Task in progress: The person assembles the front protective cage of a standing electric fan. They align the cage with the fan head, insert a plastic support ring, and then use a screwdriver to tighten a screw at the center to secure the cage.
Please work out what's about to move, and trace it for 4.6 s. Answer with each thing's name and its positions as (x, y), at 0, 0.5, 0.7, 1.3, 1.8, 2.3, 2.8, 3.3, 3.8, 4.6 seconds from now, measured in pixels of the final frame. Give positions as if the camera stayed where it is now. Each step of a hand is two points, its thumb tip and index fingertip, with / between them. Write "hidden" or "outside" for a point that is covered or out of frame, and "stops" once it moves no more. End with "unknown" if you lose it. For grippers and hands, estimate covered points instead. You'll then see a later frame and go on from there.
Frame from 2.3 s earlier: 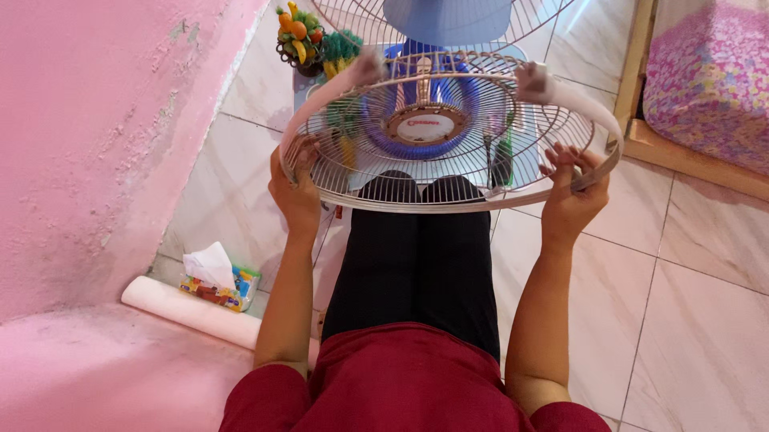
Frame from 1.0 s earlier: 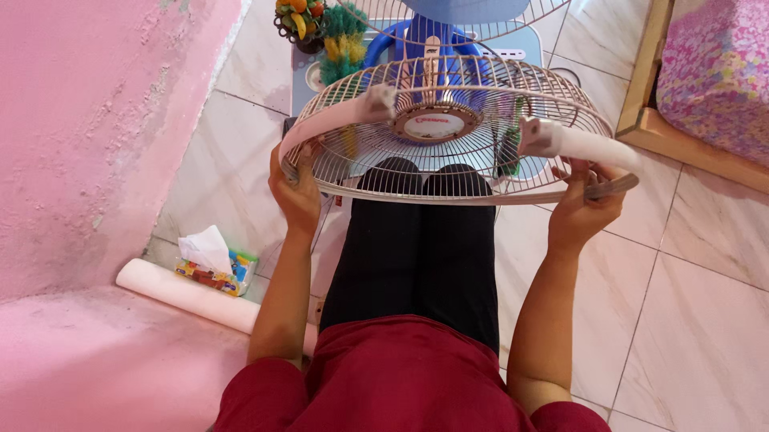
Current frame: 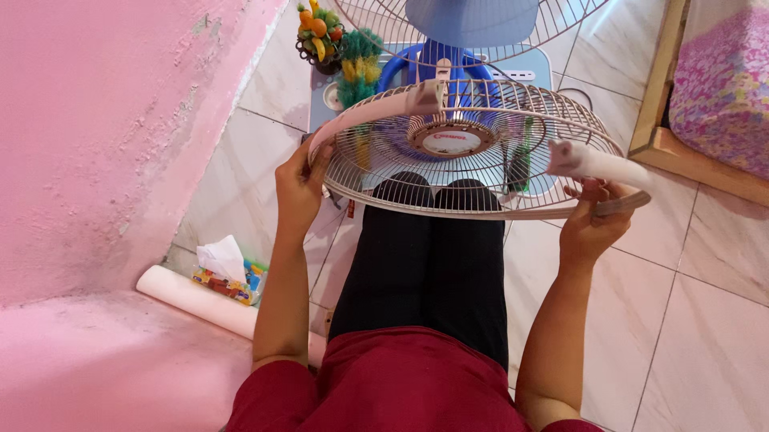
white plastic cage rim ring: (469, 215) (472, 215) (467, 217) (467, 221) (465, 221) (460, 226) (451, 221) (459, 215) stops
left hand: (330, 148)/(327, 134) (330, 146)/(327, 134) (325, 147)/(303, 113) (324, 129)/(326, 88) (330, 117)/(337, 82) (383, 99)/(379, 61) (375, 111)/(402, 77) (385, 126)/(405, 114) (387, 118)/(402, 109) (386, 130)/(407, 112)
right hand: (592, 181)/(601, 173) (592, 182)/(601, 178) (590, 181)/(600, 178) (588, 177)/(596, 176) (586, 177)/(593, 178) (584, 176)/(591, 175) (586, 183)/(594, 175) (626, 193)/(611, 166) (618, 192)/(606, 155) (608, 191)/(599, 160)

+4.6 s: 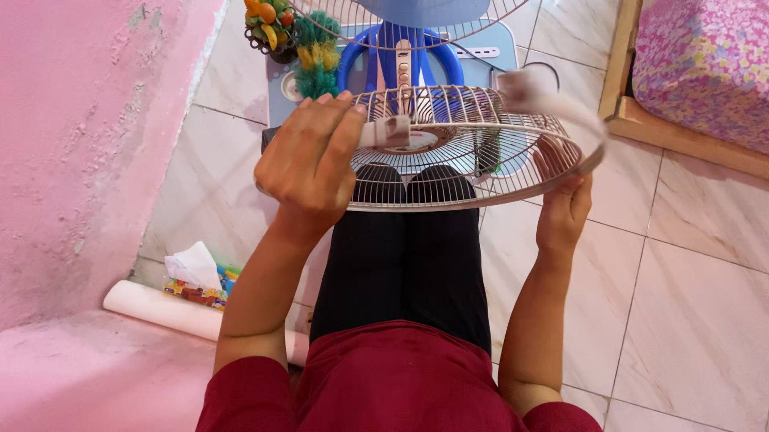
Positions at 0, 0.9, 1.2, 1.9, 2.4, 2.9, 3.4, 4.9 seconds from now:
round wire front fan cage: (421, 144) (416, 143) (412, 144) (400, 156) (399, 163) (403, 169) (401, 181) (422, 149)
white plastic cage rim ring: (423, 208) (419, 211) (415, 215) (401, 237) (400, 245) (404, 252) (402, 266) (424, 218)
left hand: (336, 125)/(356, 105) (344, 130)/(365, 96) (348, 132)/(367, 96) (332, 136)/(352, 96) (336, 132)/(357, 102) (345, 128)/(372, 90) (372, 124)/(394, 89) (299, 164)/(296, 166)
right hand: (578, 175)/(569, 142) (583, 172)/(568, 136) (582, 167)/(580, 130) (533, 142)/(565, 114) (491, 131)/(515, 109) (441, 121)/(461, 89) (456, 114)/(457, 85) (454, 94)/(439, 82)

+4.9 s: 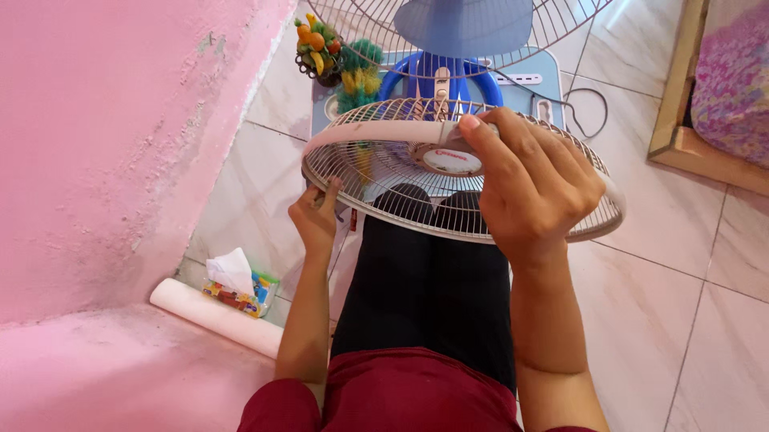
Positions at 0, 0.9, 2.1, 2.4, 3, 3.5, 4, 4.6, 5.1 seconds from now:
round wire front fan cage: (454, 168) (450, 157) (439, 157) (440, 160) (445, 145) (453, 139) (457, 153) (464, 166) (466, 169)
white plastic cage rim ring: (454, 235) (456, 228) (452, 290) (454, 294) (455, 246) (461, 240) (467, 255) (474, 273) (475, 277)
left hand: (337, 180)/(334, 181) (306, 150)/(295, 136) (334, 49)/(333, 43) (343, 56)/(336, 50) (353, 79)/(338, 75) (390, 76)/(369, 37) (381, 50)/(395, 21) (395, 46)/(410, 30) (393, 52)/(410, 37)
right hand: (485, 119)/(469, 109) (466, 104)/(451, 82) (525, 17)/(506, 13) (533, 17)/(508, 15) (507, 29)/(490, 6) (508, 22)/outside (485, 34)/outside (474, 37)/(473, 11) (471, 40)/(473, 13)

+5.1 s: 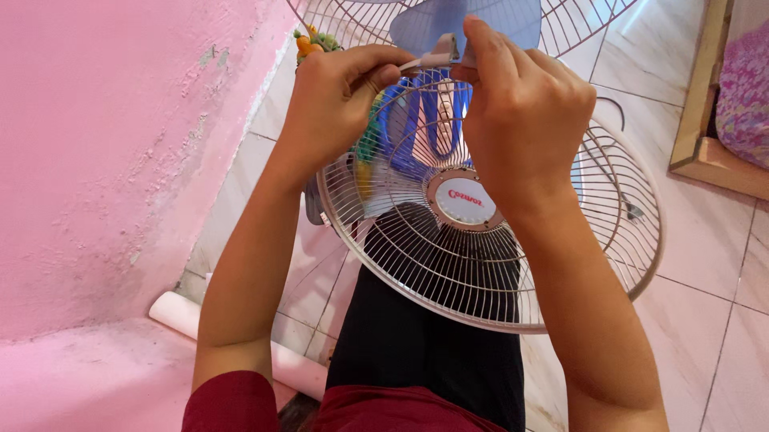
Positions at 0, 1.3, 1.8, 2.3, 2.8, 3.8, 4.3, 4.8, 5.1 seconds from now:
round wire front fan cage: (469, 199) (444, 182) (442, 189) (425, 181) (420, 180) (424, 177) (417, 177) (425, 166) (413, 161)
white plastic cage rim ring: (478, 323) (450, 286) (446, 287) (424, 269) (420, 270) (424, 279) (418, 281) (424, 273) (413, 257)
left hand: (389, 72)/(407, 55) (400, 94)/(437, 43) (397, 134)/(426, 87) (399, 139)/(434, 91) (411, 149)/(435, 89) (427, 115)/(436, 74) (400, 100)/(416, 56) (402, 93)/(415, 43) (402, 94)/(421, 51)
right hand: (474, 59)/(476, 29) (481, 55)/(475, 21) (492, 100)/(471, 54) (495, 111)/(466, 82) (484, 112)/(476, 86) (455, 110)/(465, 66) (437, 95)/(447, 56) (443, 83)/(450, 41) (436, 90)/(443, 50)

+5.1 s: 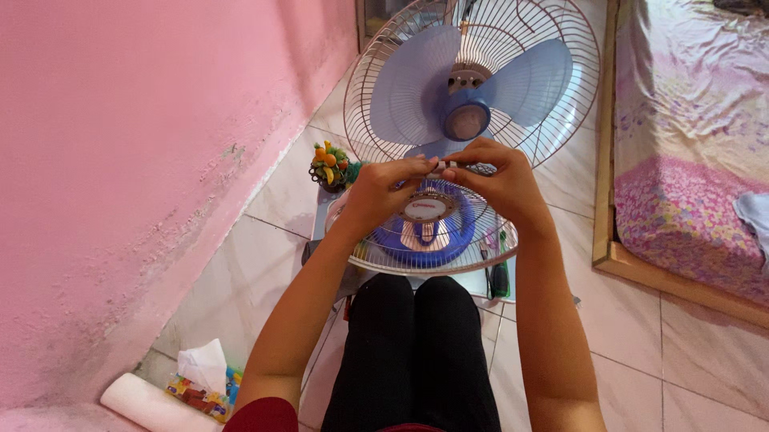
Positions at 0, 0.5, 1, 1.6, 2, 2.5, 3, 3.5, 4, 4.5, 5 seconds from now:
round wire front fan cage: (428, 214) (433, 233) (435, 228) (432, 228) (433, 230) (434, 232) (435, 233) (438, 227) (442, 220) stops
white plastic cage rim ring: (427, 272) (434, 308) (435, 298) (434, 299) (434, 302) (435, 303) (440, 300) (452, 285) (450, 268) (444, 260) (443, 261)
left hand: (421, 178)/(435, 158) (421, 183)/(431, 161) (426, 182)/(433, 160) (436, 191)/(432, 159) (435, 188)/(429, 164) (439, 193)/(438, 178) (361, 176)/(364, 170) (335, 201)/(333, 202) (337, 202)/(335, 206) (342, 203)/(336, 200) (342, 206)/(341, 206)
right hand: (444, 176)/(447, 158) (444, 178)/(445, 162) (447, 180)/(446, 164) (449, 193)/(447, 175) (447, 185)/(446, 175) (448, 187)/(450, 175) (465, 183)/(464, 170) (491, 182)/(489, 166) (501, 182)/(497, 168) stops

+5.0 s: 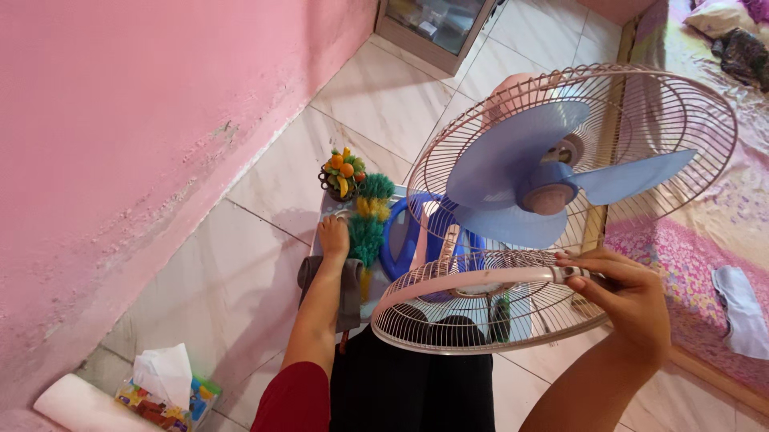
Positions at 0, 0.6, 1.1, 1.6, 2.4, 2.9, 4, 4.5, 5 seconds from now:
round wire front fan cage: (485, 298) (481, 293) (483, 296) (489, 311) (505, 336) (514, 352) (519, 357) (513, 349) (512, 350)
white plastic cage rim ring: (483, 349) (480, 344) (480, 352) (485, 379) (489, 421) outside outside outside outside
left hand: (344, 219)/(343, 219) (346, 213)/(347, 216) (344, 216)/(342, 217) (343, 216)/(344, 218) (500, 268)/(498, 254) (574, 294)/(571, 282) (574, 265)/(569, 257) (579, 275)/(573, 262) (568, 281)/(566, 262)
right hand: (571, 278)/(568, 259) (565, 278)/(563, 258) (562, 278)/(559, 257) (562, 286)/(557, 264) (542, 297)/(538, 276) (545, 309)/(546, 281) (561, 302)/(576, 278) (559, 293)/(556, 275) (560, 296)/(553, 279)

